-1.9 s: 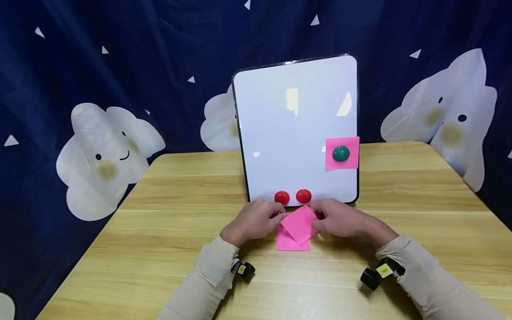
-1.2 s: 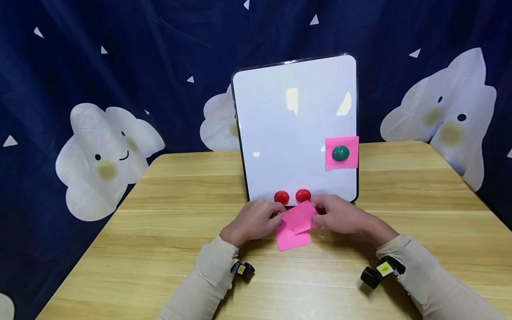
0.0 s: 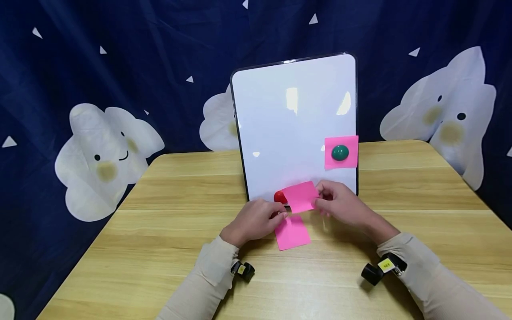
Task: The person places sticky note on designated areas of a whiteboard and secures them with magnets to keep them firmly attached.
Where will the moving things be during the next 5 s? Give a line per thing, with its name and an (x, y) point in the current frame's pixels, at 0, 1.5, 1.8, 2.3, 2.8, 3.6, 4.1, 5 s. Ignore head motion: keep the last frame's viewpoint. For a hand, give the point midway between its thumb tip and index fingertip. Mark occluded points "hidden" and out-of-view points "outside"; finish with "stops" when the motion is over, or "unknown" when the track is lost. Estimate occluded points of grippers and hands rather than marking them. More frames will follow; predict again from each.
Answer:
pink sticky note: (302, 196) (312, 170) (309, 171) (311, 164) (310, 160) (310, 153) stops
left hand: (285, 218) (285, 218) (285, 217) (285, 218) (286, 218) (286, 219) (288, 219) (291, 210)
right hand: (313, 203) (323, 180) (323, 177) (322, 175) (322, 169) (320, 163) stops

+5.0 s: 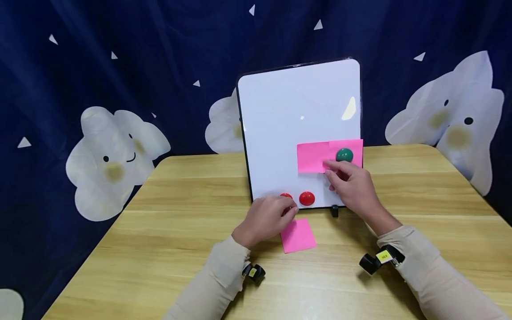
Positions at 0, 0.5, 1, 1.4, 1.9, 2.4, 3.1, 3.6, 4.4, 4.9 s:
round red magnet: (307, 198) (307, 198) (308, 198) (309, 199) (307, 198) (306, 200) (305, 194) (303, 187) (305, 176) (306, 171)
left hand: (295, 212) (303, 202) (305, 198) (305, 198) (303, 199) (301, 201) (302, 198) (302, 188) (304, 176) (304, 170)

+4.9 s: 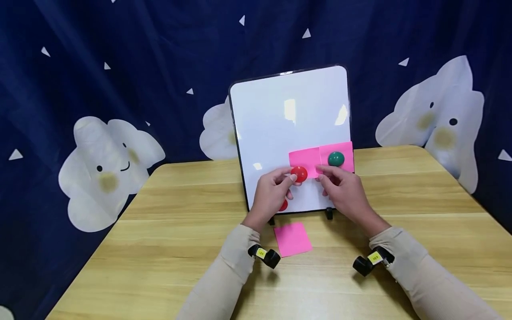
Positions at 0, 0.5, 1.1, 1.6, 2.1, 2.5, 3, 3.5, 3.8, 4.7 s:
round red magnet: (298, 174) (300, 170) (300, 165) (305, 164) stops
left hand: (297, 174) (299, 169) (298, 164) (303, 163) (306, 163) (304, 162) (303, 161) (303, 160) (302, 161) (287, 180)

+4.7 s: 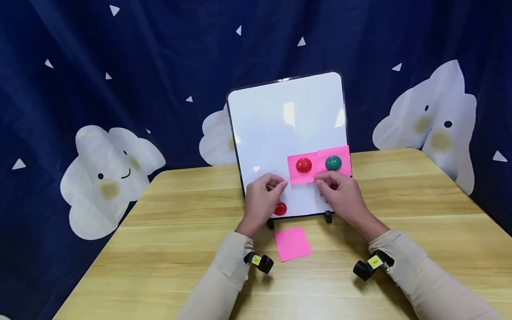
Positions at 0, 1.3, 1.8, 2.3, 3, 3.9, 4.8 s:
pink sticky note: (293, 244) (293, 243) (293, 243) (294, 239) (295, 242) (294, 238) (294, 230)
left hand: (285, 184) (276, 198) stops
right hand: (315, 181) (290, 236) (293, 239) (294, 237) (298, 239) (293, 228) (298, 226)

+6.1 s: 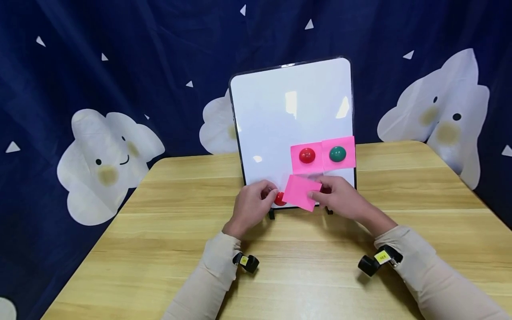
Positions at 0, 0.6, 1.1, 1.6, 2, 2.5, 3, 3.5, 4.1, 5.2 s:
pink sticky note: (302, 193) (307, 186) stops
round red magnet: (280, 199) (280, 199) (281, 199) (281, 199) (281, 198) (280, 199) (281, 196) (286, 195) (290, 195) (300, 191)
left hand: (276, 192) (277, 193) (278, 196) (278, 198) (278, 200) (276, 200) (278, 200) (282, 201) (286, 197) (298, 194)
right hand: (307, 195) (313, 191) (316, 195) (322, 194) (322, 192) stops

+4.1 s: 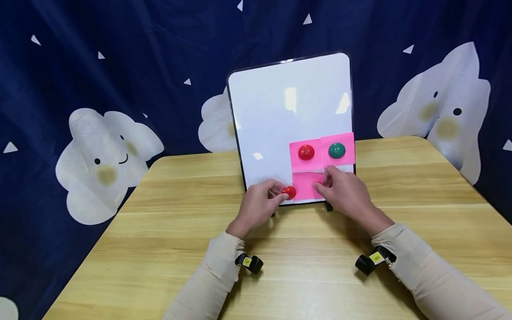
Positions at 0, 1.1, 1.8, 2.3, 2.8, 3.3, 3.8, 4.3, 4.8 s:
round red magnet: (289, 193) (299, 189) (302, 188) stops
left hand: (286, 194) (297, 192) (301, 190) (300, 188) (300, 189) (296, 186) stops

